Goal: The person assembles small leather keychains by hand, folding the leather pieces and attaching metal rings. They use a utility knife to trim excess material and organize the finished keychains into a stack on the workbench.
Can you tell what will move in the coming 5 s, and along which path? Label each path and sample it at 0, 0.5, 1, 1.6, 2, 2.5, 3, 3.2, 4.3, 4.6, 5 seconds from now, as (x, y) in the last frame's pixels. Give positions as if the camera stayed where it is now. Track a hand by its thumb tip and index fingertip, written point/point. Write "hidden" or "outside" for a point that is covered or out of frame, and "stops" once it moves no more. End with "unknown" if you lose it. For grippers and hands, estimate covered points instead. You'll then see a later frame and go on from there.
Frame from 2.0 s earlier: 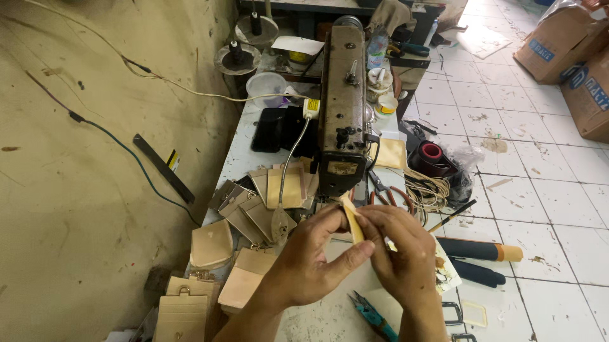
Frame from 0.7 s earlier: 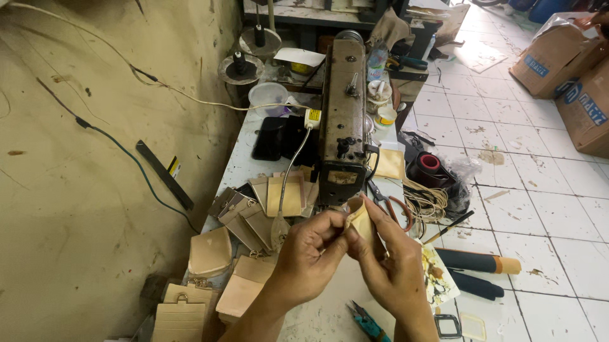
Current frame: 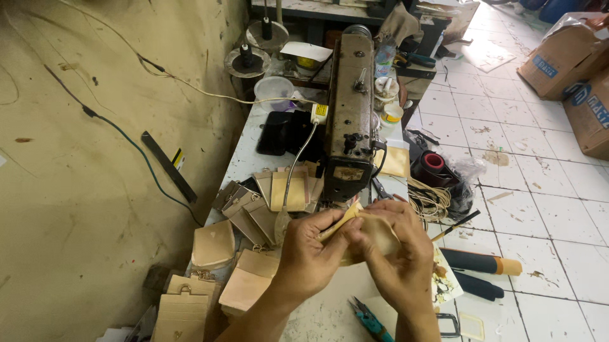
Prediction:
yellow leather pouch piece: (344, 228) (350, 237) (348, 215) (360, 235) (349, 217) (333, 213) (354, 221) (346, 219) (357, 231) (347, 240) (358, 246)
cream leather panel: (379, 235) (389, 223) (396, 210) (419, 223) (394, 216) (370, 201) (396, 200) (379, 198) (390, 217) (380, 220) (390, 228)
left hand: (358, 228)/(365, 213) (348, 223)/(344, 240) (382, 251)/(372, 234) (373, 249)/(369, 254) (383, 256)/(374, 213) (369, 232)/(364, 219) (377, 246)/(372, 223) (352, 228)/(347, 208) (362, 238)/(355, 205) (351, 224)/(353, 216) (358, 228)/(356, 234)
right hand: (356, 236)/(365, 220) (399, 224)/(400, 217) (392, 217)/(396, 238) (422, 213)/(417, 229) (392, 221)/(392, 229) (365, 231)/(363, 215) (401, 220)/(393, 216) (380, 227)/(377, 209) (389, 216)/(384, 217) (378, 218)/(372, 216) (398, 219)/(392, 225)

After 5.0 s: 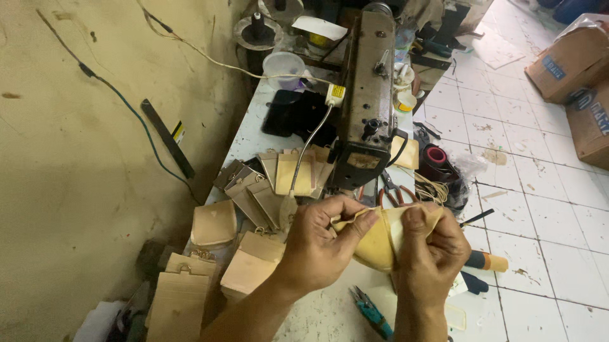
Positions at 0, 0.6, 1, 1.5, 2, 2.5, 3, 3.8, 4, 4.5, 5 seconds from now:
yellow leather pouch piece: (373, 240) (360, 241) (353, 227) (362, 231) (359, 224) (357, 226) (363, 232) (384, 191) (372, 197) (377, 194) (372, 197)
cream leather panel: (409, 224) (398, 223) (362, 243) (367, 245) (361, 235) (356, 241) (367, 245) (371, 223) (364, 233) (369, 225) (358, 218)
left hand: (376, 222)/(373, 228) (364, 218)/(372, 212) (364, 220)/(369, 207) (381, 232)/(367, 217) (367, 222)/(368, 217) (363, 225)/(368, 217) (361, 224)/(366, 221) (364, 217)/(369, 214) (363, 213)/(368, 209) (367, 211)/(363, 207) (377, 223)/(377, 222)
right hand: (417, 215)/(409, 220) (399, 217)/(398, 217) (397, 236)/(399, 228) (386, 230)/(389, 225) (378, 225)/(375, 215) (378, 221)/(376, 222) (378, 227)/(371, 214) (412, 206)/(407, 200) (398, 210)/(392, 195) (391, 208)/(395, 199) (396, 212)/(396, 203)

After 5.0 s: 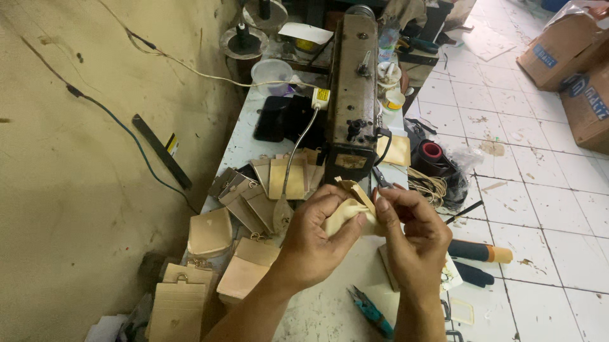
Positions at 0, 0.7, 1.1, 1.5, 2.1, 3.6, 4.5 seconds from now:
yellow leather pouch piece: (359, 195) (353, 199) (363, 197) (339, 188) (353, 178) (386, 201) (367, 222)
cream leather panel: (346, 217) (337, 209) (341, 211) (345, 216) (345, 214) (345, 209) (342, 206)
left hand: (364, 220)/(365, 219) (349, 214)/(350, 213) (366, 219)/(367, 201) (360, 222)/(355, 228) (356, 219)/(358, 214) (354, 208)/(348, 210) (354, 211)/(357, 213)
right hand: (383, 208)/(384, 200) (365, 234)/(374, 215) (373, 223)/(374, 209) (369, 219)/(369, 212) (368, 214)/(363, 215) (373, 214)/(373, 227) (358, 221)/(366, 230)

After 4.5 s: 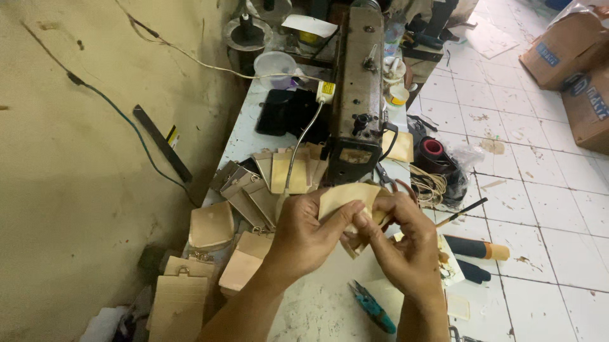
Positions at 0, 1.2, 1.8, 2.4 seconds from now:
yellow leather pouch piece: (371, 220) (313, 239) hidden hidden
cream leather panel: (346, 204) (61, 249) (116, 192) (313, 216)
left hand: (359, 209)/(361, 212) (110, 227)/(91, 214) (137, 194)/(130, 165) (324, 214)/(311, 160)
right hand: (362, 220)/(370, 228) (332, 219)/(328, 211) (237, 202)/(252, 222) (352, 204)/(352, 206)

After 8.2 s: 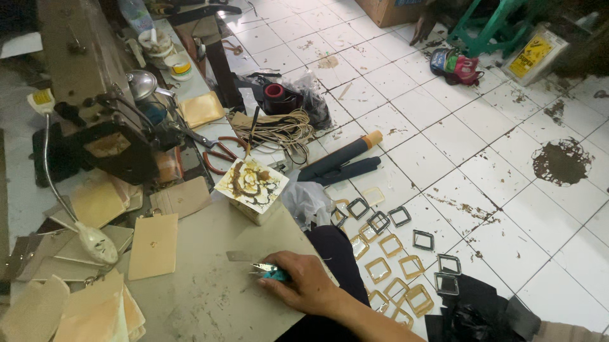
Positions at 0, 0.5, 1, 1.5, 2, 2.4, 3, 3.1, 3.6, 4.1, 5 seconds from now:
teal thread snips: (272, 272) (273, 272) (274, 272) (278, 271) (282, 263) (284, 263) (282, 266) (282, 266) (283, 265) (286, 262) (282, 266)
tan leather card holder with metal ring: (98, 202) (98, 202) (98, 202) (98, 202) (98, 202) (98, 202) (98, 202) (98, 202) (110, 200) outside (149, 310)
right hand: (263, 288)/(264, 273) (264, 288)/(264, 274) (265, 289)/(266, 274) (271, 282)/(274, 272) (275, 275)/(275, 261) (277, 274)/(278, 260) (275, 278)/(277, 266) (275, 278)/(277, 268) (274, 278)/(274, 267) (279, 273)/(280, 261) (276, 277)/(277, 263)

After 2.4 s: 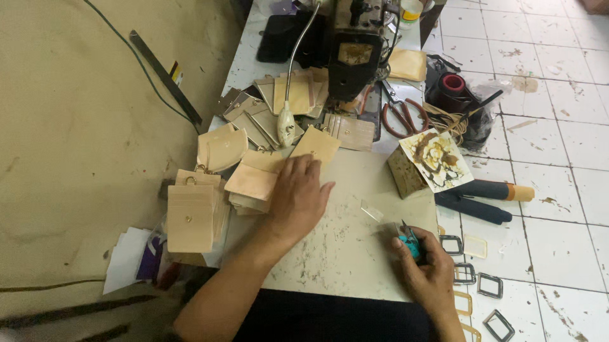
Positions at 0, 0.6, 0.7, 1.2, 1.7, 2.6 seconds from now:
tan leather card holder with metal ring: (291, 95) (291, 95) (291, 95) (302, 98) (244, 47) (326, 201)
left hand: (334, 189)/(321, 170) (272, 83)/(262, 89) (275, 84)/(267, 90) (323, 102)/(286, 77) (238, 34)/(251, 22) (300, 167)/(351, 157)

